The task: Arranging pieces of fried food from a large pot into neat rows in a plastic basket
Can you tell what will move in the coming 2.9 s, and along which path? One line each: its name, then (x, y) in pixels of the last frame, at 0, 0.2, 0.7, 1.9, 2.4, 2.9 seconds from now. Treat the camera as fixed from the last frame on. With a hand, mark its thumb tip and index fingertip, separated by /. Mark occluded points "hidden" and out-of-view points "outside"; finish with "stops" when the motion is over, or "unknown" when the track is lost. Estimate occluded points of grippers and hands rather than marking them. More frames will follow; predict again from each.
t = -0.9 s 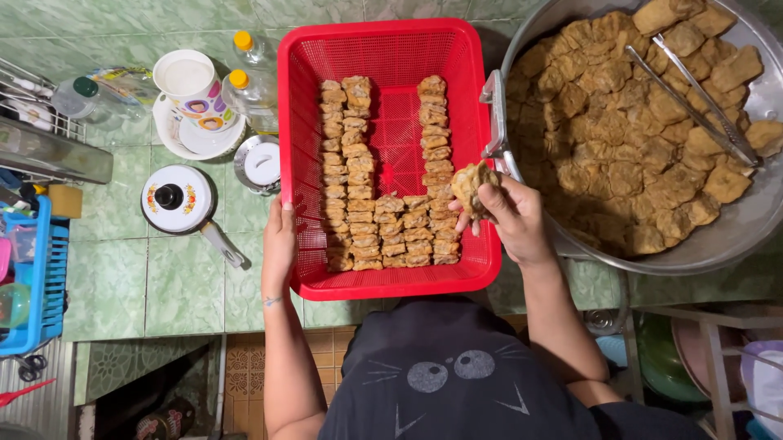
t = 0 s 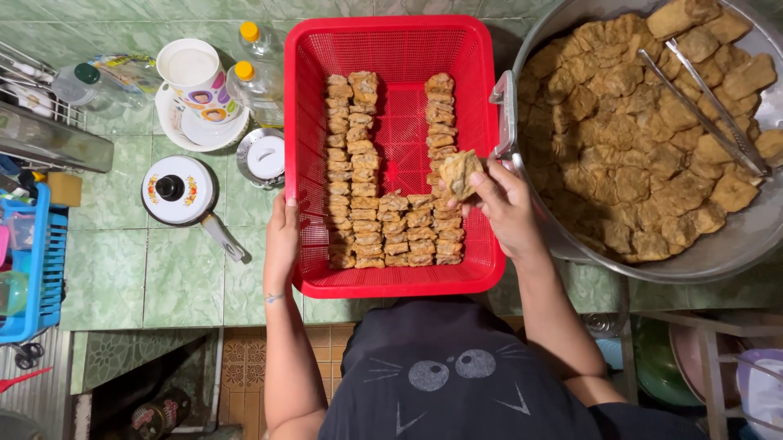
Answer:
piece of fried tofu: (459, 175) (441, 162) (390, 182) (387, 190) stops
right hand: (472, 174)/(460, 163) (448, 168)/(445, 150) (396, 193)/(398, 184) (392, 189)/(380, 188) (387, 180)/(380, 175) (638, 148)/(637, 142)

